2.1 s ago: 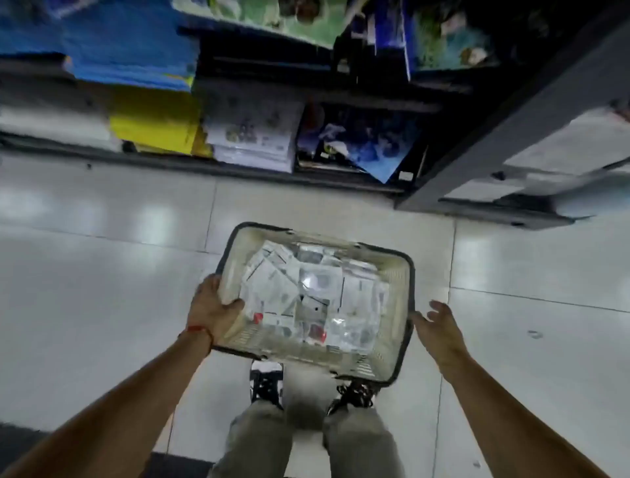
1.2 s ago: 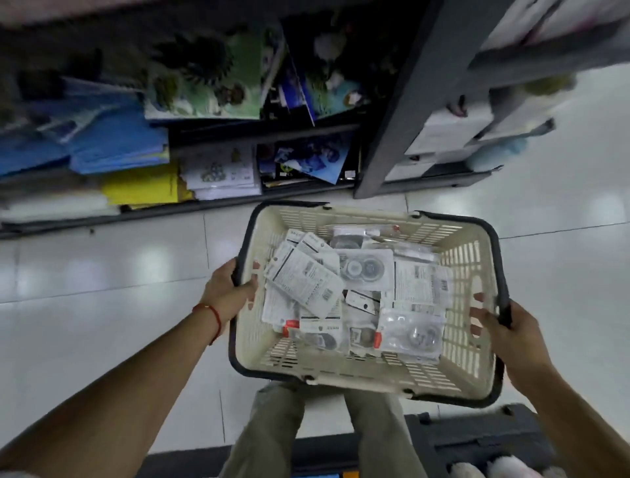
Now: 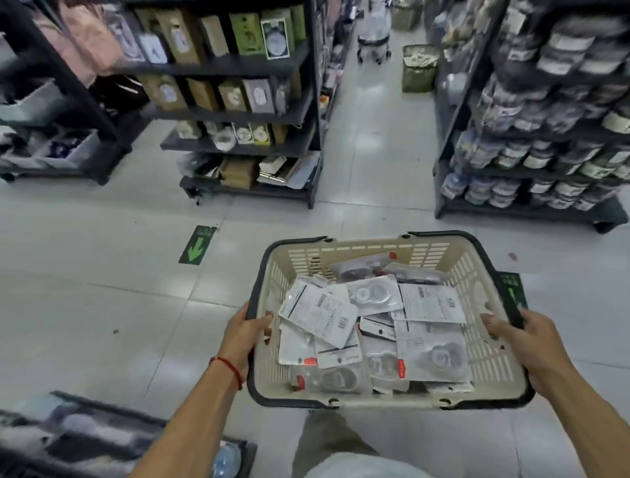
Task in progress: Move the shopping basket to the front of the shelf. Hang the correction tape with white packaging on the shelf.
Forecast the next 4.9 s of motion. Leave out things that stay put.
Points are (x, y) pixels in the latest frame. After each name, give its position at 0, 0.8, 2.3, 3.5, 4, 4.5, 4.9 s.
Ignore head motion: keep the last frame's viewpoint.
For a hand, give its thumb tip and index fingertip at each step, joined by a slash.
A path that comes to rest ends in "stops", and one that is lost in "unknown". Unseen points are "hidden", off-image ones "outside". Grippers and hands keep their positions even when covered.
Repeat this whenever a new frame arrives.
beige shopping basket: (389, 317) (396, 81) outside outside outside (418, 16) (417, 33)
left hand: (269, 321)/(273, 308) (335, 77)/(336, 71) outside outside outside (413, 7)/(417, 9) (413, 26)/(415, 25)
right hand: (483, 321)/(484, 313) (454, 91)/(454, 86) outside outside outside (421, 21)/(418, 26) (419, 40)/(417, 45)

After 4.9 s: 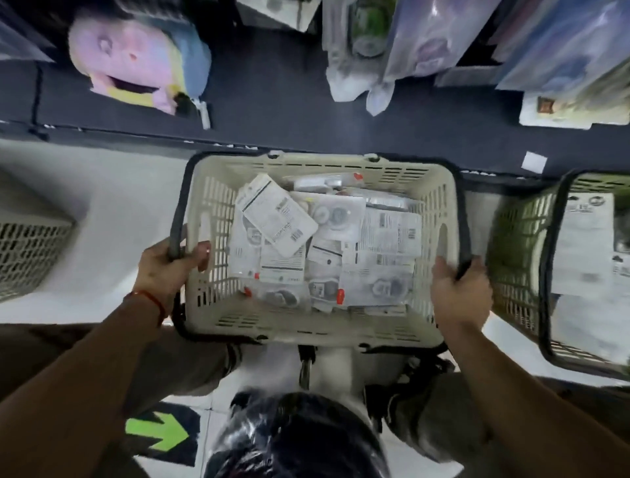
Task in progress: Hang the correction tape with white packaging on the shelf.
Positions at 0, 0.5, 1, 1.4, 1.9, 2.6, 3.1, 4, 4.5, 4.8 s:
white correction tape pack: hidden hidden hidden hidden hidden hidden hidden hidden (344, 188) (201, 195)
white correction tape pack: hidden hidden hidden hidden hidden hidden (301, 208) (263, 188) (261, 187) (246, 144)
white correction tape pack: hidden hidden hidden hidden hidden (327, 153) (231, 185) hidden hidden hidden
white correction tape pack: (279, 217) (279, 217) (279, 217) (269, 261) (236, 279) (227, 201) hidden hidden hidden hidden
left hand: (204, 252)/(201, 240) (214, 212)/(193, 212) (292, 218)/(294, 184) (270, 215)/(260, 205) (253, 234)/(240, 225) (237, 171)/(247, 158) (244, 192)/(223, 155) (266, 185)/(258, 156) (261, 177)/(257, 150) (249, 120)/(250, 62)
right hand: (442, 256)/(456, 264) (434, 216)/(473, 235) (327, 228)/(325, 196) (288, 222)/(283, 219) (305, 239)/(265, 209) (346, 136)/(343, 169) (316, 209)/(325, 183) (355, 188)/(366, 168) (394, 155)/(387, 153) (344, 55)/(332, 80)

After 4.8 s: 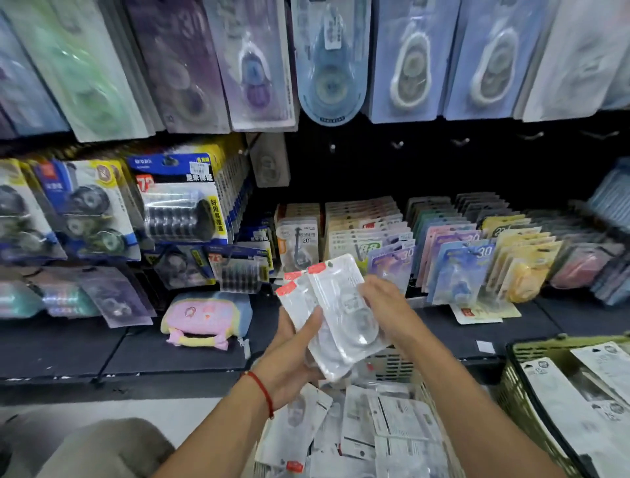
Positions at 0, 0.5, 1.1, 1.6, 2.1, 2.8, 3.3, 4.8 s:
white correction tape pack: (349, 306) (318, 189) (322, 188) (321, 158) (299, 136) (299, 136) hidden hidden
white correction tape pack: (315, 330) (286, 228) (264, 236) (276, 251) (296, 244) (341, 196) (329, 164) (306, 159)
white correction tape pack: hidden hidden hidden hidden (243, 200) (257, 209) (252, 211) (316, 171)
left hand: (323, 313)/(314, 294) (299, 226)/(271, 197) (273, 230)/(245, 204) (277, 240)/(265, 218) (288, 233)/(274, 219) (276, 235)/(259, 214) (276, 236)/(260, 219) (266, 230)/(253, 205)
right hand: (358, 286)/(353, 297) (330, 204)/(344, 173) (340, 197)/(350, 171) (328, 174)/(344, 163) (305, 245)/(303, 239) (354, 194)/(351, 192) (338, 173)/(344, 174) (345, 187)/(344, 183)

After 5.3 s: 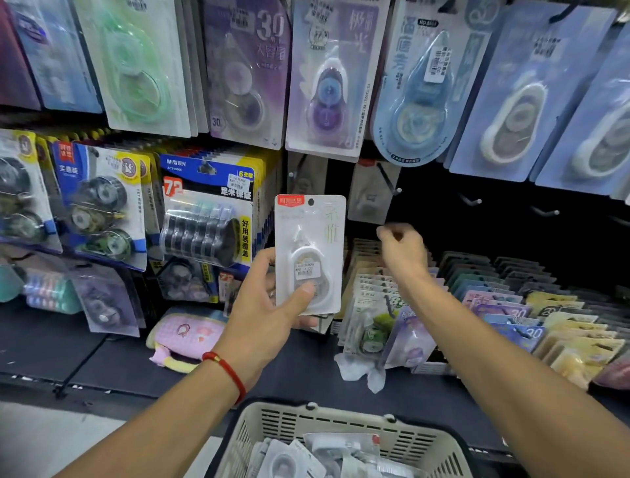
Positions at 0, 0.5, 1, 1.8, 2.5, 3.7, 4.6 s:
white correction tape pack: (309, 254) (381, 252) (380, 237) (361, 199) stops
left hand: (311, 286)/(298, 253) (367, 315)/(357, 256) (362, 306)/(353, 255) (290, 476)/(300, 461) outside/(338, 456) outside/(323, 473) outside/(315, 474)
right hand: (381, 225)/(380, 227) (398, 269)/(393, 256) (395, 251)/(392, 247) (373, 357)/(371, 364) (375, 442)/(368, 445) outside outside/(377, 473)

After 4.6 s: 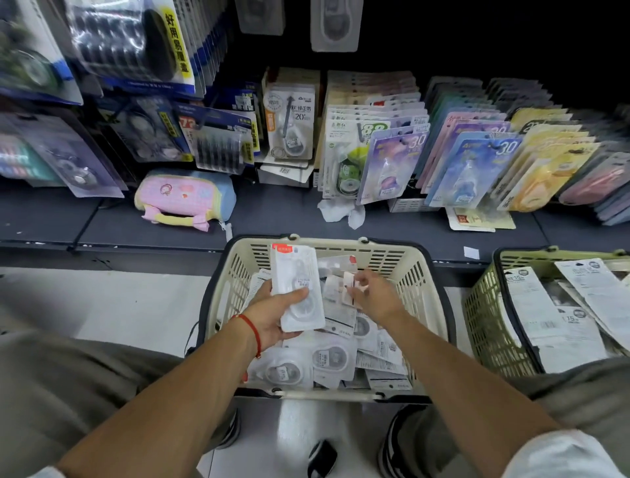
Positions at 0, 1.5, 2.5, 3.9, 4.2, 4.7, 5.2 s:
white correction tape pack: hidden (357, 24) (339, 2) outside hidden hidden hidden
white correction tape pack: (298, 287) outside outside outside outside outside outside
white correction tape pack: hidden hidden hidden (253, 64) (247, 62) (260, 69) (336, 27)
white correction tape pack: hidden hidden hidden (205, 55) (219, 63) (241, 77) (262, 89)
left hand: (310, 292)/(298, 280) (283, 63)/(258, 44) (253, 83)/(240, 70) (243, 70)/(246, 52) (233, 66)/(247, 50) (250, 75)/(260, 63) (264, 89)/(255, 63)
right hand: (348, 291)/(353, 280) (369, 5)/(365, 18) (345, 20)/(351, 26) (358, 33)/(362, 41) (350, 30)/(357, 26) (319, 39)/(312, 61) (339, 54)/(344, 39)

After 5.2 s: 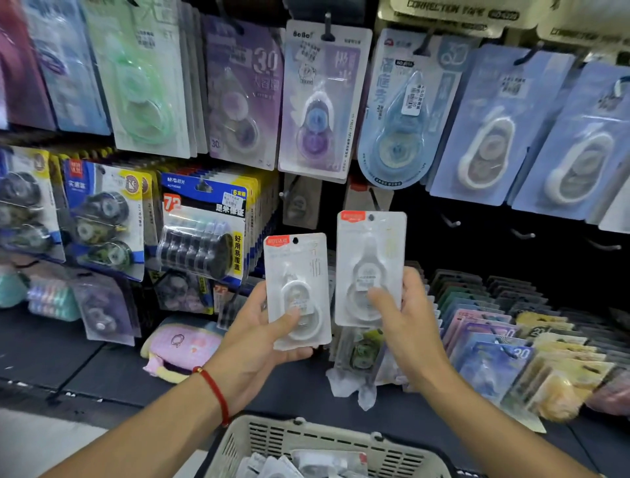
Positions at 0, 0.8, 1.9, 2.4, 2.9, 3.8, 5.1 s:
white correction tape pack: (369, 268) (369, 227) (368, 196) hidden hidden hidden hidden
white correction tape pack: (298, 291) (297, 287) (378, 262) (370, 234) (360, 230) stops
white correction tape pack: hidden hidden hidden hidden hidden outside (231, 469)
left hand: (305, 308)/(299, 281) (292, 302)/(293, 287) (355, 332)/(349, 275) (323, 328)/(339, 301) (292, 403)/(310, 401) outside/(305, 475) outside/(229, 455)
right hand: (371, 288)/(375, 275) (372, 241)/(375, 239) (391, 278)/(382, 270) (370, 252)/(377, 246) (392, 300)/(387, 296) (361, 469)/outside outside

